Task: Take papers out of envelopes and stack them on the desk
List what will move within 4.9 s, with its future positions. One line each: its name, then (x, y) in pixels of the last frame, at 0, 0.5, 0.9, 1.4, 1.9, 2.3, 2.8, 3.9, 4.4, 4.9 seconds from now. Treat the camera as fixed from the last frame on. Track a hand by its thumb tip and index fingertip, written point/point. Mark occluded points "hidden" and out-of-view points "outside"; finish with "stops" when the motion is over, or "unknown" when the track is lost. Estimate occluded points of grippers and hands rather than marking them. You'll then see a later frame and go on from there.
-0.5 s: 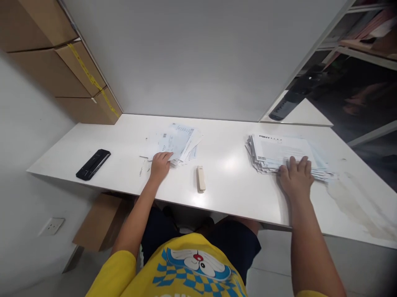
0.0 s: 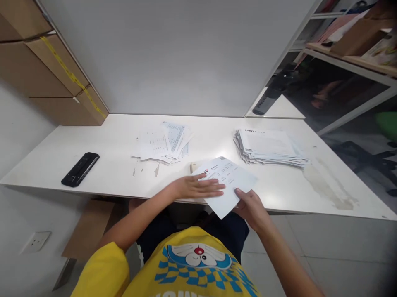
pale blue PONY form: (225, 185) (244, 196) (244, 196) (238, 195) (228, 225) (225, 221) (246, 177) hidden hidden hidden
white sheet with printed table: (154, 147) (154, 147) (154, 142) (205, 185) (226, 190) (238, 190) (228, 199) (213, 205) (226, 211) (224, 208)
left hand: (200, 182)/(213, 179) (162, 155)/(158, 146) (153, 153)/(156, 148) (198, 209)/(211, 203) (198, 211)/(212, 206) (192, 225)/(197, 214) (191, 199)/(195, 196) (182, 190)/(183, 181) (196, 189)/(200, 173) (190, 189)/(201, 174)
right hand: (236, 187)/(232, 185) (254, 204)/(252, 197) (257, 202)/(254, 194) (254, 211)/(228, 201) (237, 208)/(232, 200) (238, 210)/(232, 203) (248, 203)/(248, 192) (236, 205)/(232, 198) (246, 209)/(240, 203) (246, 206)/(241, 199)

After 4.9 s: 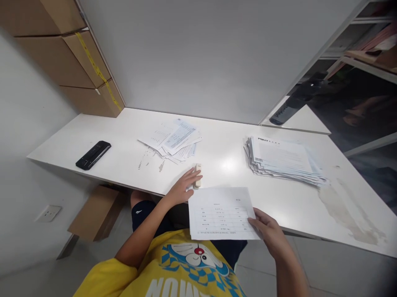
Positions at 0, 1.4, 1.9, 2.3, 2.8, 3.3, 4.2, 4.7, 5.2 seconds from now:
white sheet with printed table: (222, 213) (237, 197) (275, 157) (281, 154) stops
set of white and blue table sheets: hidden hidden hidden (171, 136) (171, 138) (175, 146) (174, 146) (190, 203) (194, 203)
left hand: (191, 189)/(204, 176) (192, 188)/(202, 175) (195, 188)/(201, 175) (179, 153)/(173, 137) (171, 157)/(175, 153) (177, 166)/(172, 151) (166, 160)/(176, 149) (171, 223)/(183, 217) (189, 219)/(198, 210)
right hand: (246, 216)/(242, 208) (264, 205)/(262, 198) (299, 165)/(316, 157) unknown

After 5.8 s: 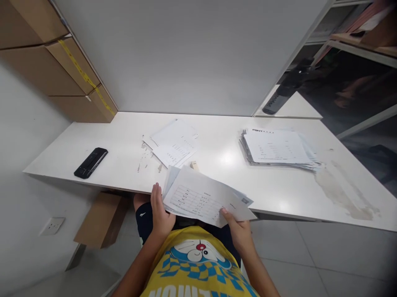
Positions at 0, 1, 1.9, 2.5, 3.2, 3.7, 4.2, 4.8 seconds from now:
set of white and blue table sheets: (206, 196) (230, 196) (205, 209) (217, 195) (276, 164) (273, 144) stops
cream stapler: (195, 167) (195, 167) (195, 167) (195, 170) (198, 174) stops
left hand: (173, 202)/(162, 186) (162, 169)/(157, 157) (175, 198)/(170, 188) (196, 191)/(203, 179) (200, 182)/(203, 168) (203, 185)/(203, 171) (179, 167)/(178, 155) (153, 147)/(153, 151)
right hand: (223, 209)/(223, 201) (241, 196)/(240, 195) (227, 211)/(223, 206) (240, 201)/(231, 191) (304, 175)/(299, 173) unknown

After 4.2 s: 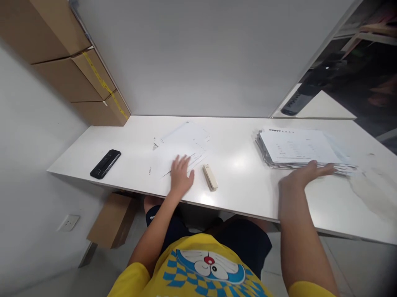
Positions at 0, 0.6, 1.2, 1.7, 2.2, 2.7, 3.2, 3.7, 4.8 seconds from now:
pale blue document with red stamp: (183, 154) (183, 149) (190, 153) (187, 150) (176, 178) (183, 186) (182, 184) (243, 204) (241, 202)
left hand: (191, 169)/(190, 158) (165, 149)/(165, 153) (172, 157)/(162, 149) (169, 153)/(168, 158) (144, 171)/(146, 172) (144, 173)/(148, 173) unknown
right hand: (309, 161)/(336, 158) (272, 161)/(271, 153) unknown

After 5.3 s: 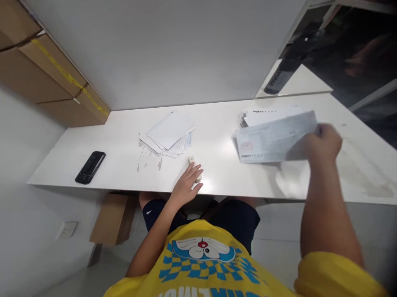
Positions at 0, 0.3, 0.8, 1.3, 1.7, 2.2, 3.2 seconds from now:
pale blue document with red stamp: (245, 169) (258, 156) (284, 128) stops
PONY data table sheets: (170, 130) (170, 130) (169, 130) (221, 174) (204, 169) (222, 179) (228, 192)
left hand: (201, 184)/(204, 170) (201, 182)/(204, 169) (166, 148)/(165, 139) (183, 177)/(186, 177) (169, 174)/(174, 171) (181, 194)/(186, 188) (193, 187)/(192, 179)

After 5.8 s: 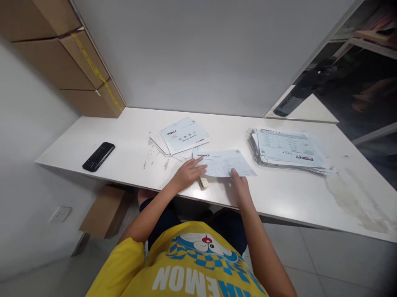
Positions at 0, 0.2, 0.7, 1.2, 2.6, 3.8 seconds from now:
PONY printed form: (225, 163) (229, 166) (233, 172) (256, 179) hidden hidden
PONY testing report cover sheet: (184, 135) (184, 135) (184, 134) (228, 162) (224, 194) (237, 192)
cream stapler: (203, 181) (203, 181) (203, 181) (203, 181) (203, 181) (211, 173)
left hand: (198, 173)/(206, 173) (207, 184)/(211, 172) (185, 148)/(182, 140) (217, 187)/(222, 181) (188, 196)/(190, 190) (199, 190)/(210, 181)

